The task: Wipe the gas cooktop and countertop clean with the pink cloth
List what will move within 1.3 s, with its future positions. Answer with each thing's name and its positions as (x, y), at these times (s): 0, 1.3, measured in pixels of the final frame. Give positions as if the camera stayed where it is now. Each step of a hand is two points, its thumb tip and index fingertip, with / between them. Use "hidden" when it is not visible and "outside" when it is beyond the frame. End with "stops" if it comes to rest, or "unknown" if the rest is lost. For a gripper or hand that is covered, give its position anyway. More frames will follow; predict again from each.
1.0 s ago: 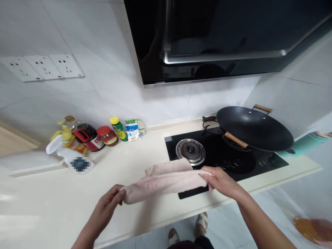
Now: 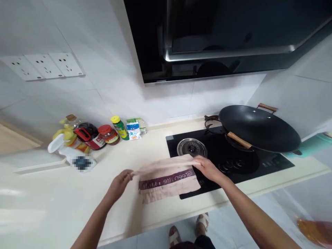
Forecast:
pink cloth with purple stripe: (167, 177) (185, 181)
left hand: (135, 174)/(134, 176) (176, 169)/(173, 166)
right hand: (194, 166)/(189, 167) (200, 178)/(199, 174)

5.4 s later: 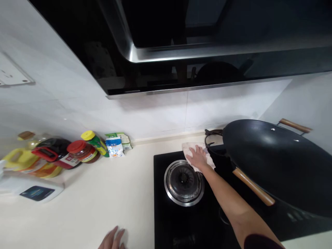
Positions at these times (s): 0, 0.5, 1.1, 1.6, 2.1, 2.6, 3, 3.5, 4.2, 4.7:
pink cloth with purple stripe: (196, 156) (163, 158) (180, 151) (168, 152) (129, 190) (152, 164) (157, 183) (157, 200) (157, 201) (207, 216)
right hand: (188, 156)/(191, 149) (152, 163)/(155, 157) (173, 150)/(172, 147) (158, 151)/(163, 146) (118, 200)/(117, 194) (142, 167)/(142, 162) (146, 194)/(149, 183) (146, 216)/(148, 201) (146, 216)/(147, 197) (199, 222)/(199, 208)

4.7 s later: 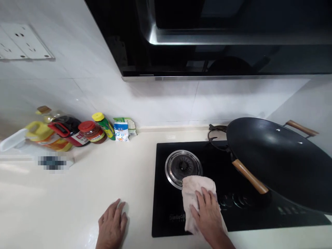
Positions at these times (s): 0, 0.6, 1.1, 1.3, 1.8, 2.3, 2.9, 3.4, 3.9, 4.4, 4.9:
pink cloth with purple stripe: (201, 201) (201, 153) (165, 149) (157, 168) (203, 200) (208, 163) (167, 148) (154, 184) (144, 212) (140, 182) (135, 161)
right hand: (193, 205)/(194, 193) (195, 150)/(196, 146) (158, 153)/(160, 147) (150, 179)/(151, 170) (198, 202)/(196, 193) (204, 158)/(206, 154) (159, 148)/(161, 143) (143, 187)/(146, 178) (167, 192)/(165, 190) (168, 193)/(168, 187) (169, 193)/(169, 188)

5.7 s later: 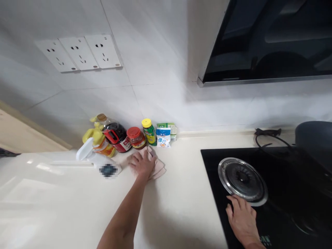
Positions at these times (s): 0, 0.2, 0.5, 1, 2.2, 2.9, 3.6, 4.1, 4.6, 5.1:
pink cloth with purple stripe: (148, 163) (172, 172) (204, 202) (129, 209) outside outside outside outside outside outside
left hand: (155, 157)/(146, 152) (182, 169)/(175, 159) (218, 208)/(214, 188) (137, 204)/(129, 192) outside/(152, 243) outside outside outside/(185, 248) (199, 233)/(191, 218) (199, 232)/(191, 216)
right hand: (231, 205)/(228, 199) (231, 204)/(228, 198) (231, 205)/(228, 198) (231, 204)/(229, 198) (233, 205)/(233, 200) (233, 206)/(231, 199) outside outside outside outside

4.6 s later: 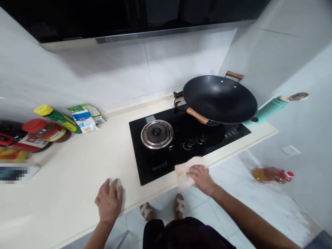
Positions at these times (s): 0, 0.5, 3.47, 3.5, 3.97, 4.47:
pink cloth with purple stripe: (190, 173) (199, 168) (198, 151) (196, 150) (192, 142) (185, 130)
right hand: (192, 182)/(185, 175) (199, 178)/(192, 167) (200, 142)/(200, 142) (198, 142)/(199, 141) (186, 137)/(186, 135) (181, 124)/(181, 123)

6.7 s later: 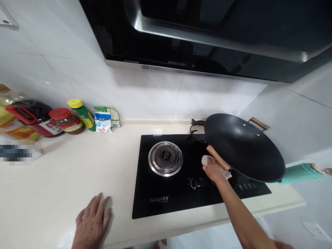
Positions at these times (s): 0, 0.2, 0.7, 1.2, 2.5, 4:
pink cloth with purple stripe: (215, 167) (212, 164) (197, 154) (179, 184) (187, 175) (184, 189)
right hand: (205, 165)/(207, 157) (203, 162)/(206, 156) (188, 154)/(189, 147) (166, 187)/(167, 178) (174, 173)/(179, 165) (182, 201)/(178, 188)

